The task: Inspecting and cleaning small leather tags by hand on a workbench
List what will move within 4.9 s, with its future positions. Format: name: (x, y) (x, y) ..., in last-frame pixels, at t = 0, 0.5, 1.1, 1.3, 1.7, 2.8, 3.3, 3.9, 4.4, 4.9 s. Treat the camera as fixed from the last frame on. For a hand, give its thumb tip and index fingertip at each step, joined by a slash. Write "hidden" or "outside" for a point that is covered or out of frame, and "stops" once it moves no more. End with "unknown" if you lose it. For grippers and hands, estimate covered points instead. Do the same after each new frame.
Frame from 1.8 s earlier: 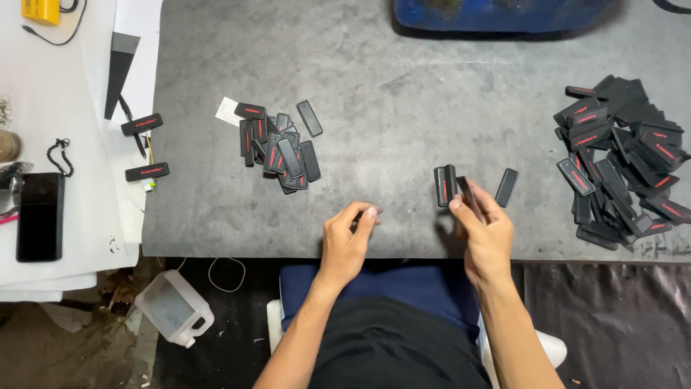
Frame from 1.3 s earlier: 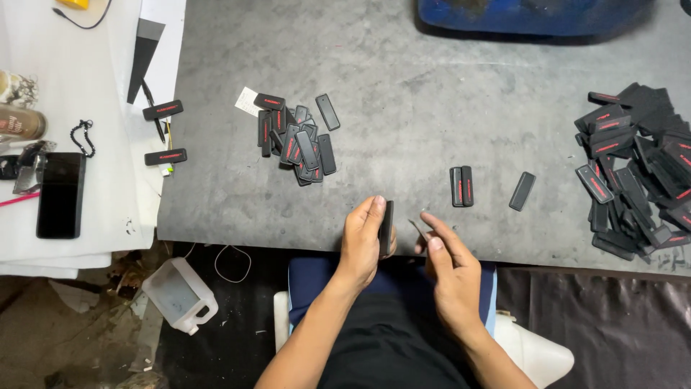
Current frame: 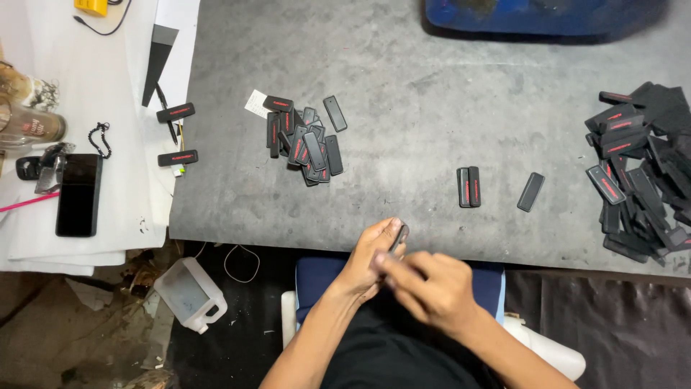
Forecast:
black leather tag: (395, 244) (387, 258) (390, 250) (388, 259) (391, 249) (385, 265) (389, 254) stops
reddish-brown sandpaper strip: (380, 264) (394, 240) (379, 266) (388, 250) (381, 267) (390, 253) (381, 271) (395, 236) stops
right hand: (396, 275)/(381, 258) (402, 257)/(393, 240) (392, 284)/(381, 268) (401, 263)/(393, 247) (398, 283)/(383, 263) (402, 272)/(394, 251) (389, 288)/(378, 270) (404, 255)/(398, 241) stops

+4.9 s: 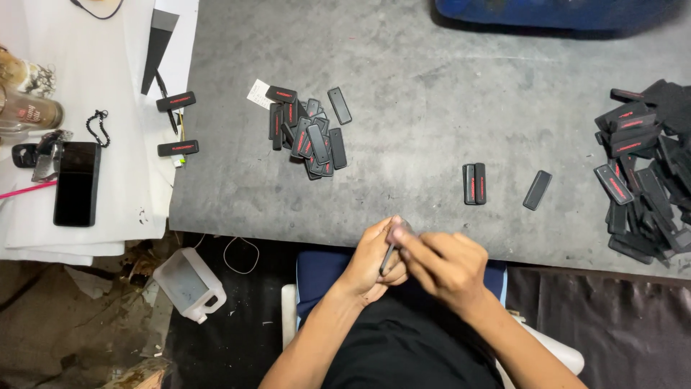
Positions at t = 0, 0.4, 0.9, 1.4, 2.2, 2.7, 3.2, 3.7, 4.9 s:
black leather tag: (389, 253) (391, 258) (389, 252) (384, 246) (397, 242) (398, 250) (397, 243) stops
reddish-brown sandpaper strip: (399, 232) (397, 243) (440, 204) (443, 216) (418, 241) (417, 239) (417, 238) (416, 247) (412, 238)
left hand: (398, 215)/(403, 239) (399, 217)/(406, 240) (386, 214)/(400, 228) (386, 212)/(400, 220) (412, 242)/(418, 248) (419, 248)/(405, 266) (413, 243)/(416, 247) (404, 238)/(406, 246) (407, 241)/(409, 246)
right hand: (408, 253)/(399, 235) (407, 263)/(398, 245) (449, 213)/(438, 196) (451, 229)/(441, 211) (431, 256)/(425, 238) (428, 252)/(421, 235) (426, 254)/(420, 234) (425, 260)/(418, 243) (423, 255)/(415, 238)

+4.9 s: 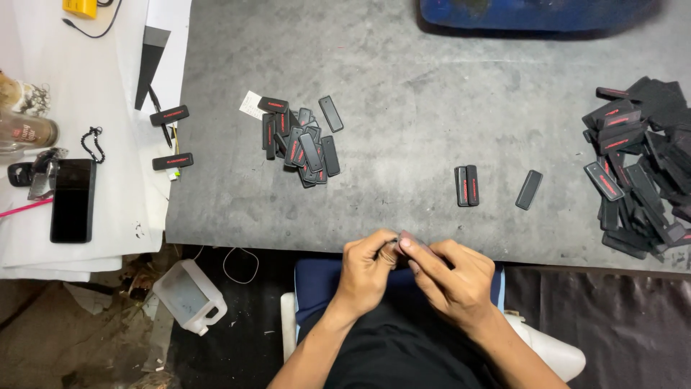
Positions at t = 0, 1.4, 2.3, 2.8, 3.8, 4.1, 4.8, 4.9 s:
black leather tag: (389, 244) (387, 244) (387, 260) (382, 247) (378, 255) (379, 256) (380, 260) (380, 247)
reddish-brown sandpaper strip: (405, 242) (437, 237) (393, 235) (381, 268) (390, 234) (389, 234) (392, 233) (377, 267)
left hand: (400, 244)/(403, 249) (390, 246)/(389, 238) (385, 225)/(394, 249) (386, 228)/(385, 245) stops
right hand: (416, 258)/(407, 241) (419, 242)/(428, 208) (405, 246)/(396, 230) (385, 285)/(373, 269) (402, 244)/(392, 228) (400, 250)/(391, 232) (401, 251)/(392, 231) (382, 285)/(369, 268)

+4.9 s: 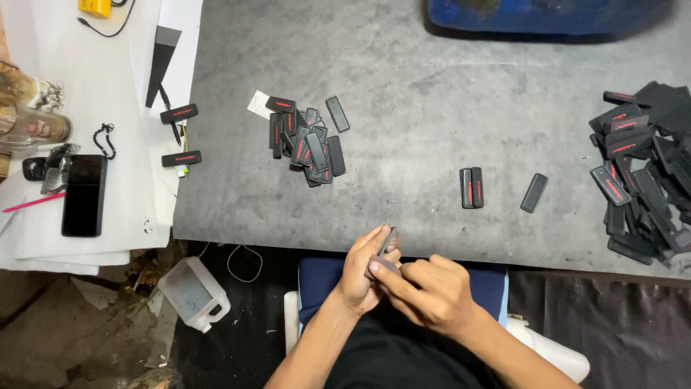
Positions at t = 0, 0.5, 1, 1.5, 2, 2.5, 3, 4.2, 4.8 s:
black leather tag: (384, 247) (386, 260) (385, 251) (389, 265) (388, 244) (387, 244) (390, 253) (383, 234) (378, 242)
reddish-brown sandpaper strip: (381, 267) (398, 232) (381, 260) (419, 203) (410, 248) (406, 245) (405, 243) (402, 252) (398, 249)
left hand: (389, 227)/(390, 247) (391, 233)/(397, 249) (389, 226)/(393, 248) (393, 234)/(396, 262) (401, 248)/(405, 250) (401, 246)/(406, 245) (409, 252)/(406, 258) (384, 236)/(390, 240) (376, 233)/(385, 244)
right hand: (386, 284)/(373, 267) (408, 243)/(400, 224) (396, 278)/(380, 260) (429, 216)/(419, 200) (421, 261)/(412, 242) (419, 256)/(407, 239) (418, 258)/(408, 237) (416, 266)/(404, 250) (407, 265)/(399, 250)

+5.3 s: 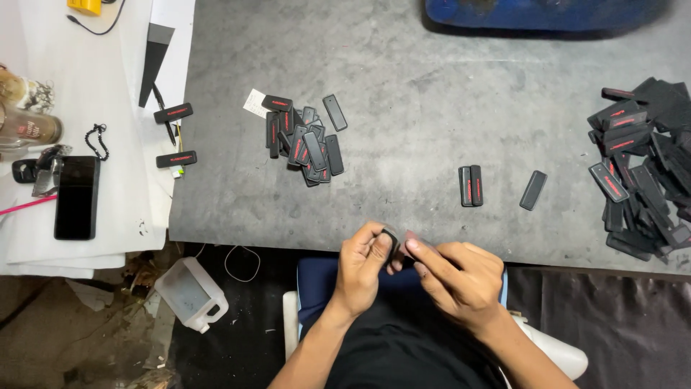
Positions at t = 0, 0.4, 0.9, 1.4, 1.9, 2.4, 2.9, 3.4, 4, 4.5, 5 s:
black leather tag: (389, 244) (390, 253) (374, 235) (386, 250) (371, 240) (381, 253) (363, 222) (332, 143) (346, 155) stops
black leather tag: (477, 185) (477, 185) (477, 185) (477, 185) (477, 185) (477, 185) (477, 185) (483, 182) (406, 226) (397, 255) (394, 257)
reddish-brown sandpaper strip: (411, 244) (405, 244) (447, 241) (435, 247) (423, 253) (385, 247) (468, 205) (492, 193) (432, 243) (408, 230) (400, 240)
left hand: (388, 237)/(395, 246) (407, 252)/(404, 261) (386, 236)/(386, 237) (408, 255)/(402, 247) (363, 224)/(374, 216) (381, 228)/(395, 234) (361, 212)/(359, 209) (327, 162)/(322, 151) (399, 204)/(402, 217) (400, 216)/(411, 236) (400, 218)/(409, 238)
right hand: (422, 260)/(414, 244) (419, 256)/(407, 241) (434, 247)/(446, 212) (419, 255)/(431, 210) (423, 267)/(418, 241) (396, 266)/(387, 251) (464, 208)/(473, 182) (479, 197)/(496, 178) (415, 248)/(426, 218) (418, 244)/(411, 229) (411, 257)/(403, 241)

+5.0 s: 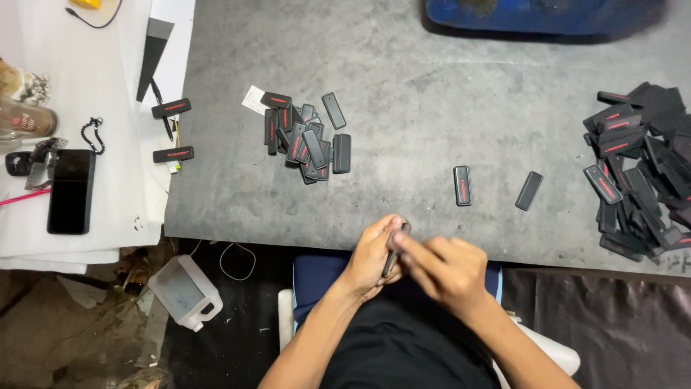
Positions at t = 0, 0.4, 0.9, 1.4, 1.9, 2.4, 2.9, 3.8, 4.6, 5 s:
reddish-brown sandpaper strip: (397, 239) (398, 229) (396, 238) (383, 269) (404, 228) (386, 274) (389, 256) (389, 254) (388, 267) (399, 229)
right hand: (409, 256)/(400, 240) (408, 248)/(399, 228) (409, 252)/(398, 236) (392, 282)/(380, 266) (412, 242)/(406, 223) (395, 287)/(383, 270) (401, 275)/(391, 254) (401, 272)/(390, 251) (397, 282)/(386, 264) (409, 243)/(402, 225)

